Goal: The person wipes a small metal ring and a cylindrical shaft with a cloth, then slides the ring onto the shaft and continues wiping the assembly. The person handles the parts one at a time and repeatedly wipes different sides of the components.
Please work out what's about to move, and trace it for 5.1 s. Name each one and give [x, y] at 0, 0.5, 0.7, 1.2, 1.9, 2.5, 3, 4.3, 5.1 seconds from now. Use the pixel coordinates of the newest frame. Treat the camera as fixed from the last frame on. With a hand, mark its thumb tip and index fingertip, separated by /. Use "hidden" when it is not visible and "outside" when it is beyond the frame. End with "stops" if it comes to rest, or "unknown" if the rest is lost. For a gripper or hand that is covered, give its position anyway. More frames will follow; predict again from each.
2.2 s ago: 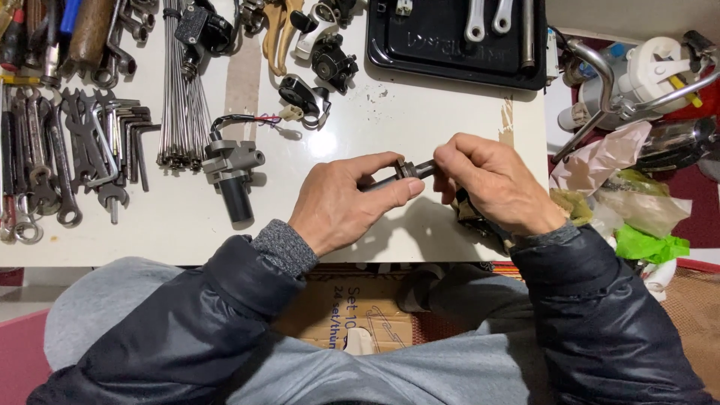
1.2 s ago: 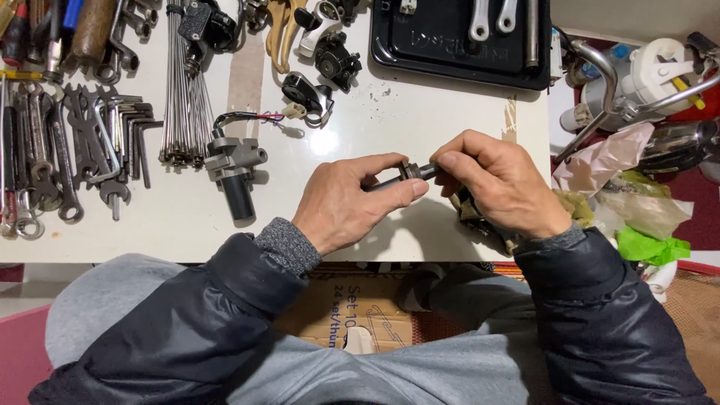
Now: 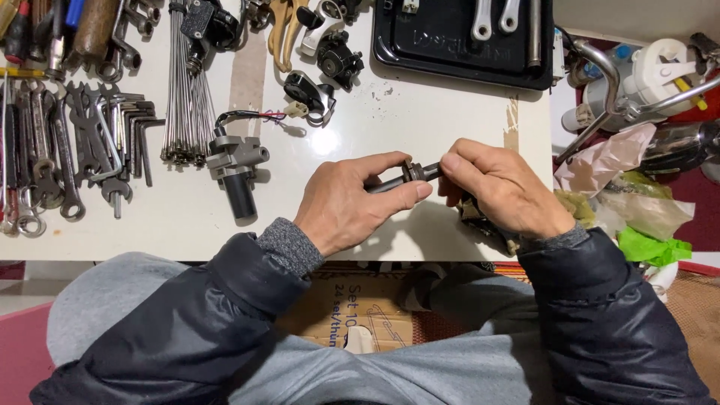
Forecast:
metal axle shaft with ring collars: [405, 178] [406, 178] [405, 181] [404, 181] [403, 184] [402, 186] [402, 181] [427, 198] [421, 186]
camouflage cloth: [483, 223] [483, 223] [483, 223] [483, 223] [483, 223] [483, 223] [483, 223] [482, 196] [460, 215]
left hand: [425, 183]/[406, 157] [426, 181]/[408, 157] [421, 196]/[403, 158] [425, 186]/[408, 155] [420, 199]/[406, 158] [421, 205]/[408, 161] [423, 191]/[397, 152] [430, 202]/[422, 222] [421, 199]/[413, 179]
right hand: [445, 158]/[438, 184] [454, 162]/[439, 167] [443, 147]/[435, 180] [448, 163]/[436, 179] [446, 157]/[434, 190] [446, 159]/[440, 194] [458, 157]/[436, 177] [473, 177]/[479, 166] [468, 163]/[452, 153]

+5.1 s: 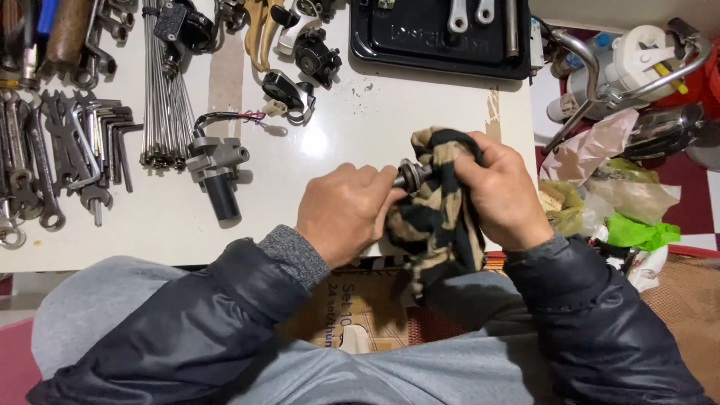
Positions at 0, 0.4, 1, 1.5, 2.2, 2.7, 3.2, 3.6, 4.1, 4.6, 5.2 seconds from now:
metal axle shaft with ring collars: [401, 180] [403, 192] [402, 187] [399, 174] [405, 187] [405, 184] [404, 184] [405, 185] [409, 181] [399, 170] [394, 164]
camouflage cloth: [439, 206] [451, 187] [449, 181] [458, 171] [440, 184] [437, 183] [444, 181] [450, 184] [448, 166] [461, 156] [447, 173]
left hand: [401, 193]/[393, 173] [406, 191]/[411, 208] [401, 186]/[405, 188] [396, 181]/[398, 181] [410, 171]/[408, 192] [411, 179]/[405, 184] [398, 166]/[413, 187] [409, 185]/[408, 187] [403, 174]/[413, 192] [395, 160]/[407, 183] [392, 169]/[398, 178]
right hand: [445, 154]/[429, 146] [454, 166]/[439, 147] [461, 150]/[456, 138] [478, 119]/[475, 114] [435, 149]/[438, 164] [429, 148]/[433, 154] [423, 148]/[434, 151] [441, 153]/[447, 148] [428, 147]/[437, 125] [458, 135]/[471, 110] [477, 111]/[476, 100]

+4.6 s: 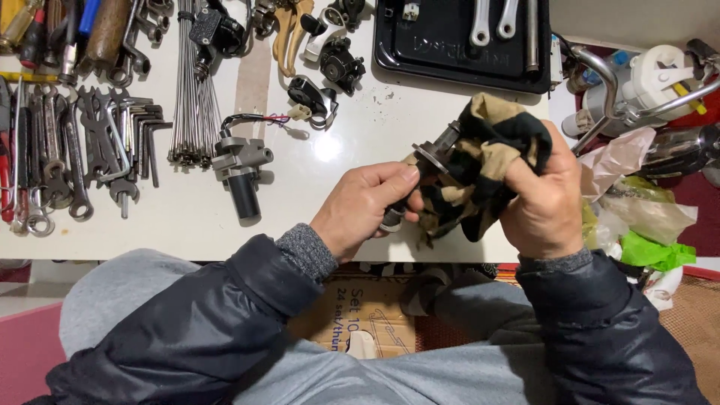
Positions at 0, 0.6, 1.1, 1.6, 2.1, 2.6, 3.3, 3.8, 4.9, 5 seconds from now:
metal axle shaft with ring collars: [420, 177] [414, 171] [418, 180] [410, 162] [406, 167] [365, 139] [403, 154] [405, 181] stops
camouflage cloth: [484, 165] [468, 182] [453, 198] [452, 184] [429, 192] [414, 205] [437, 204] [442, 208] [465, 183] [472, 173]
left hand: [416, 167]/[426, 190] [412, 175]/[417, 185] [423, 189]/[418, 173] [416, 170]/[417, 167] [404, 139]/[410, 171] [359, 122]/[377, 126] [421, 170]/[415, 188] [428, 188]/[416, 190] [423, 194]/[425, 193] [421, 186]/[423, 206]
right hand: [481, 145]/[495, 121] [500, 123]/[499, 112] [451, 140]/[437, 133] [472, 152]/[468, 149] [427, 181]/[426, 176] [437, 183]/[425, 178] [463, 155]/[461, 153] [458, 157]/[456, 139] [491, 149]/[497, 132] [499, 156]/[497, 134]

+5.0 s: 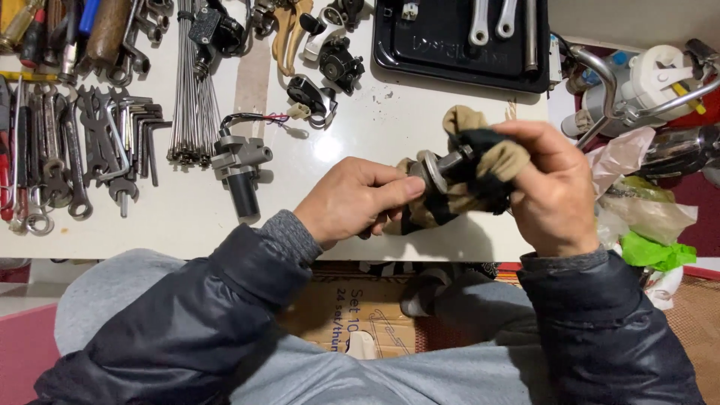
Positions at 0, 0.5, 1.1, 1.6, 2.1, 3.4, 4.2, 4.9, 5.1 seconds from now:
camouflage cloth: [472, 172] [455, 205] [448, 208] [440, 225] [439, 231] [459, 196] [458, 196] [458, 214] [460, 205]
left hand: [421, 185]/[423, 205] [420, 195]/[416, 210] [420, 194]/[416, 198] [416, 199]/[402, 189] [413, 206]/[399, 190] [424, 192]/[422, 219] [421, 187]/[417, 218] [423, 203]/[404, 204] [417, 192]/[416, 201]
right hand: [499, 155]/[497, 132] [469, 173]/[469, 154] [467, 165]/[462, 150] [457, 170]/[453, 169] [451, 187]/[449, 183] [478, 183]/[470, 152] [477, 189]/[480, 159] [466, 177]/[465, 172] [486, 168]/[490, 145]

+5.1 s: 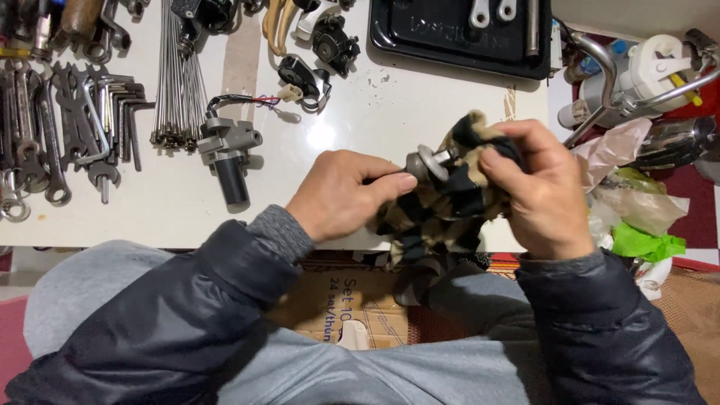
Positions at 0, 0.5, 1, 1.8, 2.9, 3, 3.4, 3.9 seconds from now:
metal axle shaft with ring collars: [406, 173] [413, 189] [413, 201] [411, 196] [417, 189] [414, 184] [411, 183] [406, 175]
camouflage cloth: [456, 194] [454, 197] [451, 201] [447, 202] [461, 200] [458, 197] [453, 195] [464, 180]
left hand: [412, 180]/[411, 189] [421, 198]/[406, 215] [419, 196]/[416, 216] [423, 197]/[421, 208] [420, 197]/[403, 218] [418, 192]/[414, 201] [419, 192]/[423, 196] [415, 182]/[417, 178]
right hand: [484, 156]/[489, 132] [457, 170]/[457, 165] [463, 182]/[459, 164] [457, 176]/[452, 160] [462, 170]/[461, 161] [463, 159]/[459, 150] [465, 174]/[457, 151] [497, 132]/[492, 111]

